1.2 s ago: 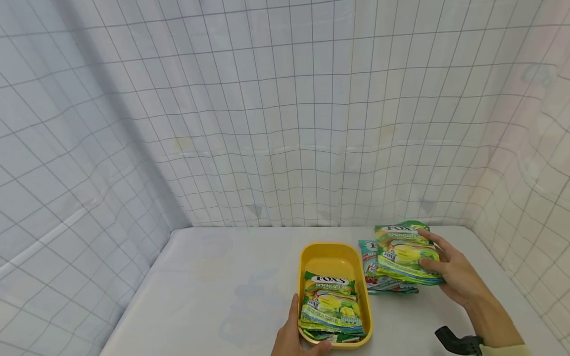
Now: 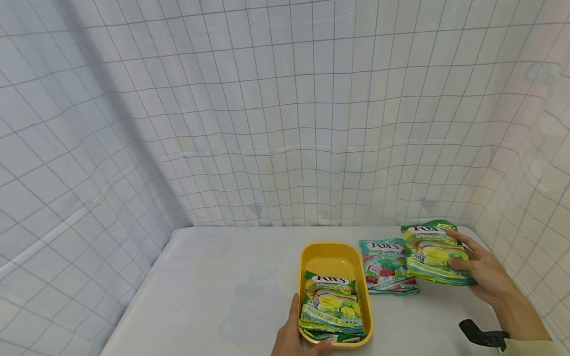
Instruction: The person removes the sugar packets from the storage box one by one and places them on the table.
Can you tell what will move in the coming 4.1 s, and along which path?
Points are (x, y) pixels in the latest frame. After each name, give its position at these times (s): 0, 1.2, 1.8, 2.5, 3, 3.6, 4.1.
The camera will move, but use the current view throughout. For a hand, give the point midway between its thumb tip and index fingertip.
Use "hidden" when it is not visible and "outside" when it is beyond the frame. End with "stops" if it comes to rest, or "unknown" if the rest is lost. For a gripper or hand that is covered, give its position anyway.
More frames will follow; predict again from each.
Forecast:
green Fox's candy packet: (436, 252) (447, 265) (443, 267) (439, 268) stops
right hand: (434, 243) (443, 255) unknown

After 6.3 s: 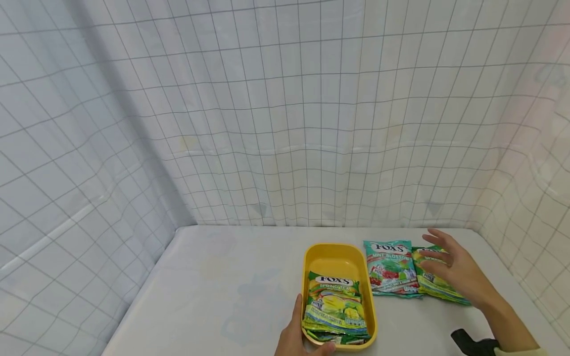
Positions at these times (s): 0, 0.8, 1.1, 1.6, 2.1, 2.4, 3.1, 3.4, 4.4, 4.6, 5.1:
right hand: (413, 242) (388, 248) (380, 250) (368, 253) (359, 258) (355, 261) (347, 268) (344, 272) (332, 280) stops

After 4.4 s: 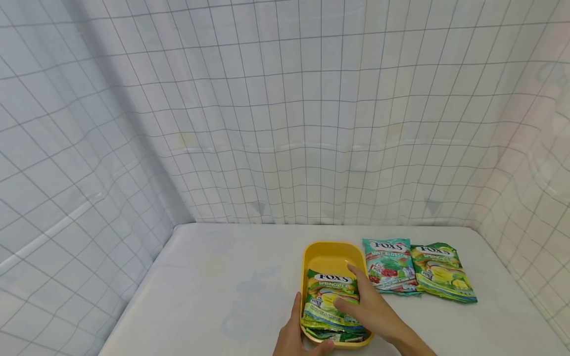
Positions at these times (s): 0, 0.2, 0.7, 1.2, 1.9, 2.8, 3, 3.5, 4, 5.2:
green Fox's candy packet: (333, 302) (332, 301) (332, 299) (333, 296) (332, 295) (333, 294) (332, 294) (332, 293) (339, 289) (353, 287)
right hand: (331, 278) (331, 280) (334, 279) (341, 277) (335, 278) (330, 277) (330, 280) (332, 281) (339, 277) (355, 273)

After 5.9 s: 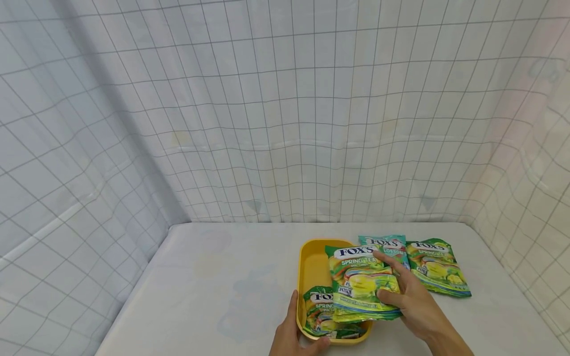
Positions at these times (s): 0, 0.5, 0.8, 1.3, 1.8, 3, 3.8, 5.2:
green Fox's candy packet: (362, 283) (375, 282) (383, 282) (398, 282) (410, 285) (411, 306) (401, 314) (399, 317)
right hand: (364, 269) (376, 269) (385, 269) (400, 270) (412, 275) (411, 291) (401, 297) (401, 303)

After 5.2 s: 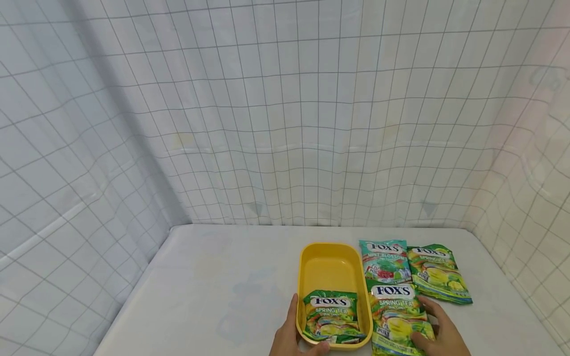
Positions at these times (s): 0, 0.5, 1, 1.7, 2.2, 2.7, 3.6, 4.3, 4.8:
right hand: (401, 308) (414, 307) (414, 301) (403, 288) (396, 280) (384, 272) (355, 270) (340, 273) (335, 281)

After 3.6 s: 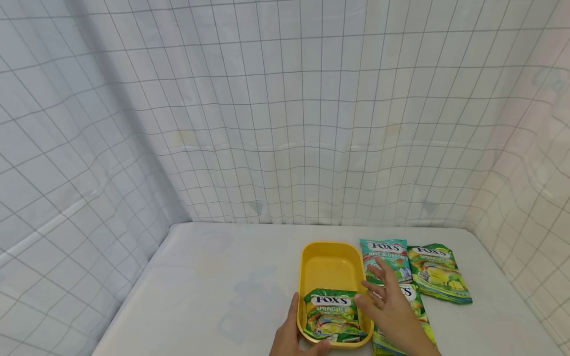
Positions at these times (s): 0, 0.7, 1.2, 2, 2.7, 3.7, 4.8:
right hand: (356, 269) (341, 272) (336, 279) (330, 283) (329, 283) (335, 288) (323, 290)

